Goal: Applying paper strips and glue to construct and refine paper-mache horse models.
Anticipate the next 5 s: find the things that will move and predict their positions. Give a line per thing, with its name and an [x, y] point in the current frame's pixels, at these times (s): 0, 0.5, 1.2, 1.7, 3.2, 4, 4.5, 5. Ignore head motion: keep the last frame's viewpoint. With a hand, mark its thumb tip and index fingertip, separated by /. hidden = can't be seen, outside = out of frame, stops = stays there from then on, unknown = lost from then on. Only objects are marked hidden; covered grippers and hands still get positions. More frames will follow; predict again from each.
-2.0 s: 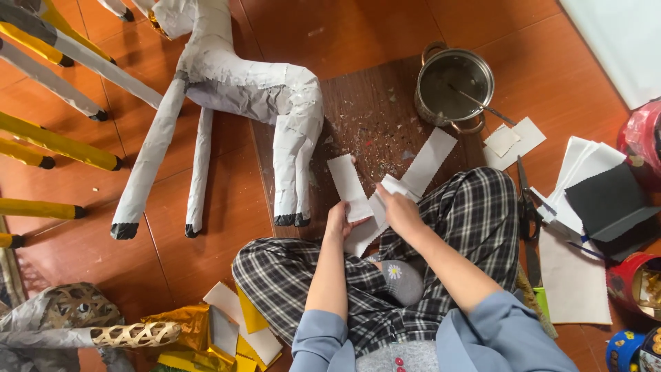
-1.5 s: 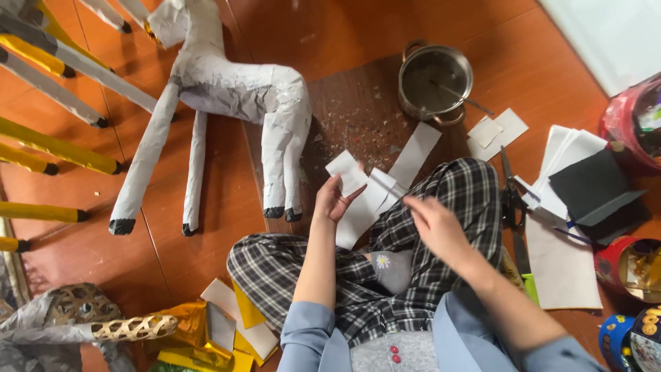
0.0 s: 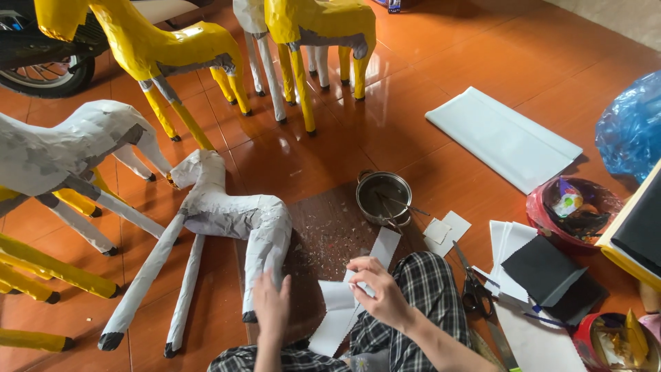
white paper-mache horse: [232, 215] [232, 216] [219, 159] [259, 181] [259, 188] [258, 186] stops
white paper piece with zigzag edge: [362, 286] [356, 297] [344, 342] [331, 353] [264, 217] [271, 218] [266, 227] [268, 224]
left hand: [288, 278]/[271, 268] [259, 296]/[235, 272] [257, 275]/[248, 261] [286, 285]/[272, 270] [266, 232]/[244, 205] [268, 214]/[253, 192] [265, 215]/[249, 194] [262, 219]/[239, 196]
right hand: [350, 286]/[353, 289] [370, 296]/[371, 298] [357, 338]/[354, 337] [345, 348]/[343, 348] [272, 195]/[276, 190] [272, 187]/[280, 179] [263, 215]/[255, 192] [277, 205]/[273, 180]

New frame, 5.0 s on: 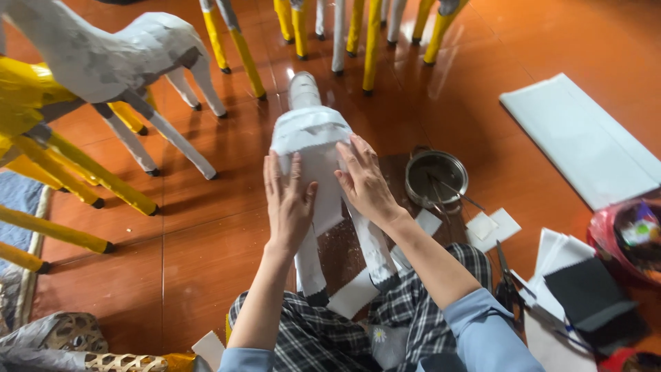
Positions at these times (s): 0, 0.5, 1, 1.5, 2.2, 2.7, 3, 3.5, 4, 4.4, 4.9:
white paper-mache horse: [311, 139] [325, 143] [327, 147] [328, 147] [329, 148] [327, 148] [326, 150] [311, 137] [260, 136] [255, 153] [257, 155]
white paper piece with zigzag edge: [322, 188] [331, 189] [337, 190] [336, 189] [330, 178] [330, 177] [327, 179] [313, 169] [246, 157] [234, 178] [237, 182]
left hand: [317, 182]/[299, 154] [326, 194]/[270, 169] [327, 189]/[284, 167] [333, 193]/[286, 169] [334, 197]/[291, 169] [333, 195]/[289, 171] [332, 195]/[288, 171] [325, 184]/[285, 166] [246, 180]/[244, 185] [241, 202]/[246, 204] [240, 204]/[248, 209]
right hand: [335, 171]/[336, 144] [348, 243]/[337, 243] [347, 227]/[353, 217] [348, 226]/[352, 225] [331, 209]/[328, 200] [331, 195]/[326, 185] [329, 192]/[329, 175] [315, 158]/[313, 153] [287, 168]/[278, 158] [257, 181]/[257, 166] [285, 203]/[282, 180]

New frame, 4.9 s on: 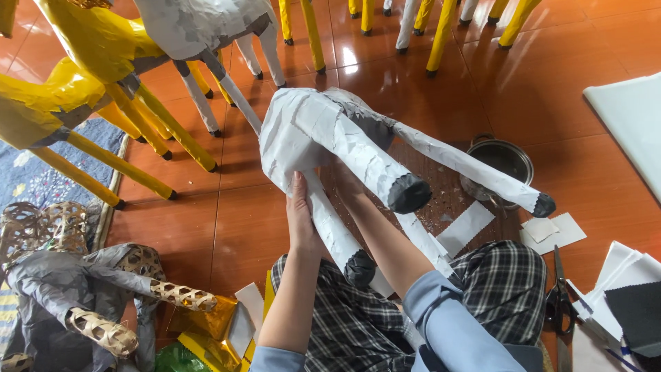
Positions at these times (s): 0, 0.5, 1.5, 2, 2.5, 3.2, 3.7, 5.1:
white paper-mache horse: [315, 126] [318, 130] [331, 126] [340, 136] [342, 130] [345, 131] [348, 133] [355, 131]
white paper piece with zigzag edge: [293, 151] [286, 157] [305, 152] [345, 160] [354, 152] [353, 151] [356, 155] [358, 141]
left hand: [297, 171]/[301, 177] [294, 176]/[308, 187] [315, 183]/[316, 187] [351, 183]/[329, 176] [343, 174]/[313, 168] [352, 170]/[298, 164] [354, 167]/[303, 159] [354, 179]/[348, 174]
right hand: [335, 177]/[334, 155] [310, 170]/[306, 147] [323, 161]/[324, 150] [344, 161]/[345, 150] [351, 164]/[365, 162] [373, 160]/[361, 177] [358, 169]/[353, 176] [340, 181]/[347, 143]

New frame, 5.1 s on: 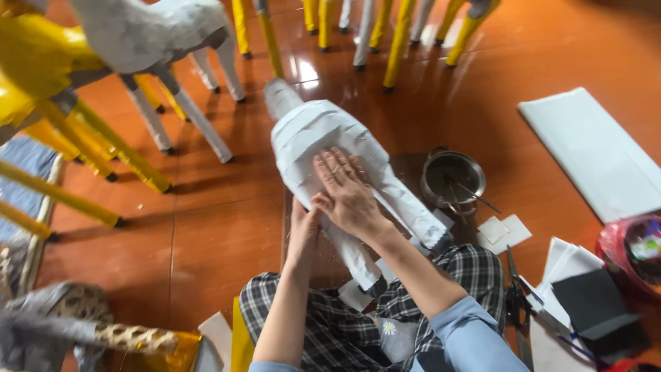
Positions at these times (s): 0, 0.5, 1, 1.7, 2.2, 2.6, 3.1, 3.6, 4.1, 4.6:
white paper-mache horse: [322, 145] [322, 144] [330, 141] [344, 140] [296, 115] [320, 160] [324, 151] [307, 147] [281, 146] [281, 146]
white paper piece with zigzag edge: [325, 155] [326, 154] [335, 156] [348, 156] hidden hidden hidden hidden hidden hidden
thin dark glue brush: [453, 196] [453, 196] [453, 196] [453, 196] [453, 196] [453, 196] [453, 196] [453, 196] [442, 202] [430, 207]
left hand: [323, 193]/[315, 189] [322, 192]/[316, 189] [315, 190]/[307, 174] [343, 245]/[343, 239] [271, 217]/[239, 207] [284, 248]/[263, 244] [285, 240]/[266, 236] [286, 238]/[247, 224] [308, 261]/[306, 258] [309, 262]/[307, 261]
right hand: [309, 196]/[314, 157] [307, 201]/[314, 156] [329, 214]/[331, 175] [355, 263]/[357, 223] [369, 245]/[382, 224] [348, 217]/[359, 216] [354, 214]/[365, 217] [367, 226]/[379, 208] [460, 203]/[464, 190] [433, 213]/[427, 208]

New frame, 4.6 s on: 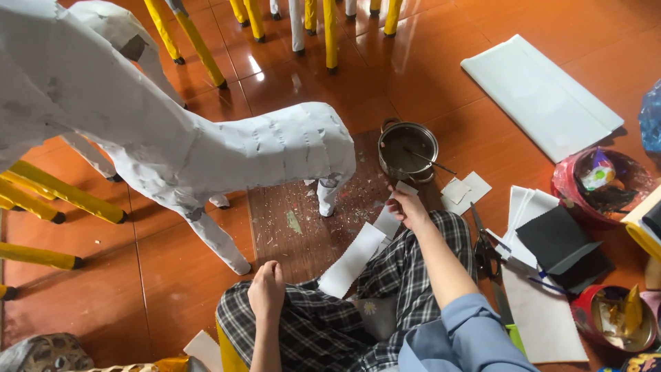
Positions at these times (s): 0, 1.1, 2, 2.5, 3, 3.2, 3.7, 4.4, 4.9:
white paper-mache horse: [222, 153] [238, 169] [224, 162] [231, 162] [226, 170] [228, 173] [228, 173] [250, 162] [260, 152]
thin dark glue brush: [390, 186] [324, 216] [397, 185] [411, 158] [420, 168] stops
left hand: [277, 267]/[275, 267] [306, 186]/[301, 175] [311, 216]/[310, 202] [283, 209]/[284, 195] [258, 215]/[260, 201] [254, 222]/[256, 208] [303, 184]/[302, 174] [228, 264]/[202, 273] [244, 248]/[225, 245]
right hand: [394, 191]/[388, 187] [325, 234]/[321, 232] [399, 229]/[401, 218] [415, 140]/[420, 144] [314, 218]/[319, 205] [315, 221]/[319, 206] [316, 220]/[319, 210] [316, 219]/[324, 205] [313, 210]/[322, 196]

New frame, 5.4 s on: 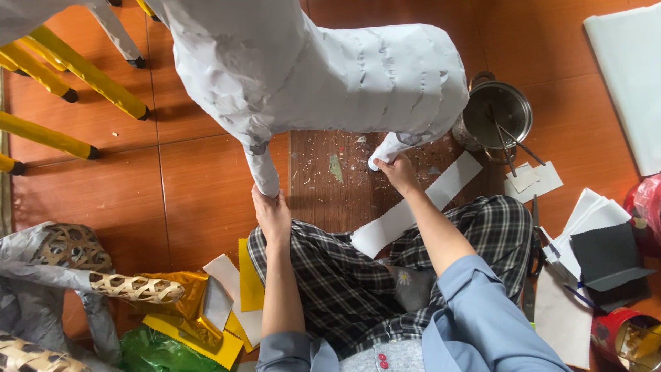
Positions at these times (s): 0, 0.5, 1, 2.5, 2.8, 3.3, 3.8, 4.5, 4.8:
white paper-mache horse: [330, 81] [328, 80] [333, 81] [338, 93] stops
long white paper strip: [384, 228] [384, 228] [384, 228] [384, 228] [379, 225] [370, 225] [389, 224] [396, 215] [396, 217]
black-handled scissors: [536, 240] [536, 240] [536, 240] [536, 240] [536, 240] [536, 240] [536, 240] [537, 235] [550, 275]
left hand: [282, 191]/[261, 181] [283, 191]/[263, 182] [285, 192]/[263, 181] [374, 230]/[367, 232] [360, 246]/[342, 234] [350, 250]/[330, 240] [358, 223]/[352, 219] [360, 217]/[359, 216] [364, 228]/[357, 214]
right hand: [370, 160]/[380, 154] [373, 146]/[383, 139] [376, 146]/[382, 142] [440, 198]/[437, 199] [440, 198]/[438, 195] [515, 215]/[515, 211] [528, 335]/[525, 322] [513, 242]/[537, 230] [527, 285]/[526, 261]

